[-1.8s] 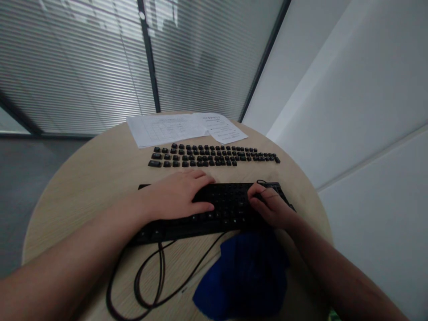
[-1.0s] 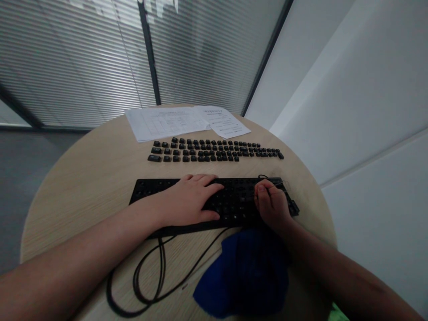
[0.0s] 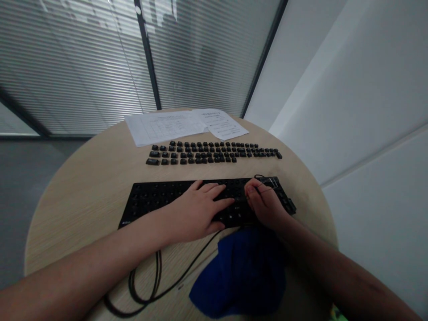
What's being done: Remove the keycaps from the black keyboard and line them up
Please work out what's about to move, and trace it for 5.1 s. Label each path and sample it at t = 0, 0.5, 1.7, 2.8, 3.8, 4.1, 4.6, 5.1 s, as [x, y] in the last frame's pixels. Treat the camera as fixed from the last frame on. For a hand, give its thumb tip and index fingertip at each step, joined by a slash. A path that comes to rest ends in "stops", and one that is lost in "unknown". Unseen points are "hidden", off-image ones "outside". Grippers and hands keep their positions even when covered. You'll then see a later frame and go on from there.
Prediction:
wire keycap puller with black handle: [256, 190] [250, 196] [255, 190] [262, 187] [274, 181] [260, 199] [272, 185] [277, 182]
left hand: [223, 226]/[233, 201] [222, 226]/[233, 203] [221, 226]/[224, 208] [221, 226]/[223, 208] [226, 219]/[233, 200] [229, 218]/[235, 201] stops
right hand: [246, 187]/[245, 197] [241, 196]/[241, 203] [244, 187]/[246, 197] [256, 178]/[257, 191] [265, 177]/[255, 182] [250, 200]/[240, 197] [258, 186]/[252, 183] [261, 181]/[258, 179]

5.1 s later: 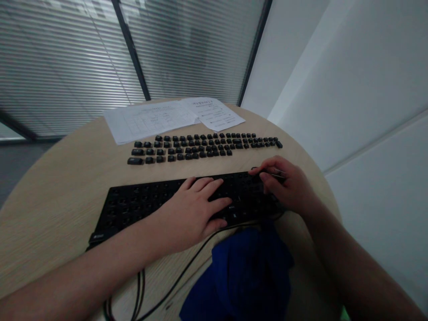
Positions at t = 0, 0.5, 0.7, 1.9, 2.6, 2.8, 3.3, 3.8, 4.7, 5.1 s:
wire keycap puller with black handle: [277, 177] [268, 185] [260, 191] hidden [261, 148] [266, 148] [278, 164] [283, 164] [296, 172] [291, 178]
wide black keycap: hidden hidden [240, 187] [237, 153] [234, 151] stops
left hand: [226, 221]/[231, 203] [225, 214]/[228, 193] [217, 203]/[219, 194] [201, 210]/[200, 215] [201, 210]/[198, 215] [201, 209]/[196, 214] [207, 213]/[208, 208] [224, 220]/[230, 203] [226, 220]/[227, 200] [222, 219]/[230, 194]
right hand: [259, 176]/[256, 174] [245, 190]/[245, 176] [241, 194]/[237, 185] [243, 154]/[238, 152] [250, 149]/[247, 149] [255, 143]/[251, 148] [278, 160]/[274, 162] [285, 154]/[280, 161] [291, 160]/[290, 171] [282, 173]/[280, 178]

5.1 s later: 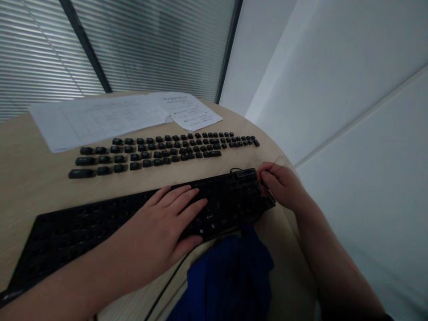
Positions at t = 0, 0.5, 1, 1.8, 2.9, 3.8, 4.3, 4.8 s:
wire keycap puller with black handle: [268, 180] [261, 178] [262, 182] [266, 184] [217, 253] [246, 184] hidden hidden
small black keycap: hidden hidden hidden hidden [181, 212] [223, 176] [226, 152] [224, 153]
left hand: [200, 234]/[207, 204] [198, 232]/[203, 203] [202, 233]/[203, 201] [200, 232]/[204, 203] [188, 212]/[182, 214] [195, 214]/[194, 208] [188, 215]/[185, 216] [188, 222]/[184, 224]
right hand: [259, 176]/[258, 181] [255, 178]/[255, 182] [255, 178]/[255, 185] [268, 171]/[267, 179] [211, 248]/[203, 265] [225, 180]/[220, 174] [227, 155]/[225, 152] [226, 154]/[223, 150]

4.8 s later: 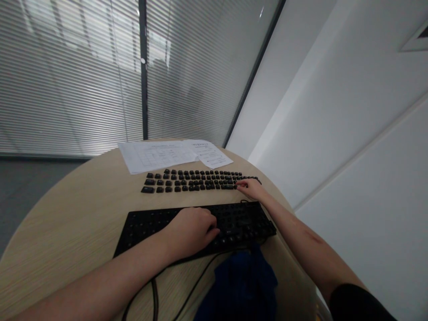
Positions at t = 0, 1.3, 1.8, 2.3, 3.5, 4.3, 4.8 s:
wire keycap puller with black handle: hidden [279, 204] [273, 207] [272, 208] [272, 211] [262, 244] [248, 255]
small black keycap: hidden hidden hidden hidden hidden [239, 223] [225, 224]
left hand: [217, 230]/[212, 233] [216, 234]/[219, 217] [216, 233]/[217, 215] [216, 233]/[217, 215] [216, 234]/[217, 214] [232, 232]/[230, 226] [226, 226]/[224, 227]
right hand: [238, 188]/[235, 184] [282, 197]/[273, 201] [271, 200]/[270, 205] [267, 204]/[264, 209] [268, 206]/[267, 210] [254, 247]/[254, 248] [239, 257]/[242, 259]

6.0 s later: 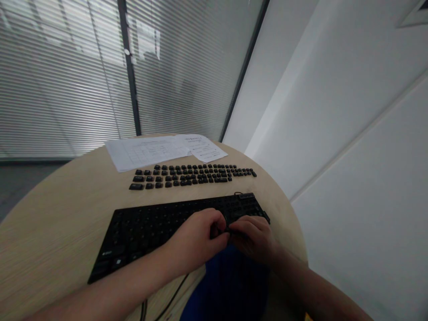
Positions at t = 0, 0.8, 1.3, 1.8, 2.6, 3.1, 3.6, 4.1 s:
wire keycap puller with black handle: [241, 237] hidden hidden [284, 190] [274, 200] [268, 199] [269, 198] [266, 200]
small black keycap: [226, 229] [237, 181] stops
left hand: [223, 236]/[222, 235] [199, 225]/[196, 228] [199, 228]/[195, 226] [201, 229]/[198, 225] [204, 229]/[204, 225] stops
right hand: [229, 237]/[229, 230] [238, 183]/[237, 181] [237, 182]/[237, 182] [291, 178]/[276, 185] [276, 188]/[272, 197] [268, 189]/[266, 198] [268, 187]/[266, 196] [262, 192]/[264, 201]

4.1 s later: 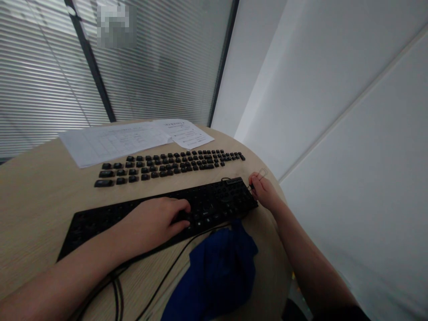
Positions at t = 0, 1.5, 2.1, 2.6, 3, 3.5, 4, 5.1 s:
wire keycap puller with black handle: [253, 185] [251, 191] [221, 226] [227, 215] [232, 221] [229, 229] hidden hidden
small black keycap: hidden [240, 185] [203, 206] [191, 198] [209, 211] [211, 217] [231, 163] [227, 164]
left hand: [185, 221]/[187, 217] [190, 216]/[194, 206] [204, 211]/[203, 211] [193, 202]/[188, 206] [205, 219]/[206, 221] [208, 224]/[208, 226] [177, 221]/[185, 212] [174, 226]/[185, 214]
right hand: [249, 177]/[251, 185] [250, 189]/[249, 192] [215, 252]/[220, 243] [217, 221]/[221, 222] [224, 217]/[213, 214] [217, 223]/[213, 218] [232, 164]/[230, 163] [228, 165]/[228, 164]

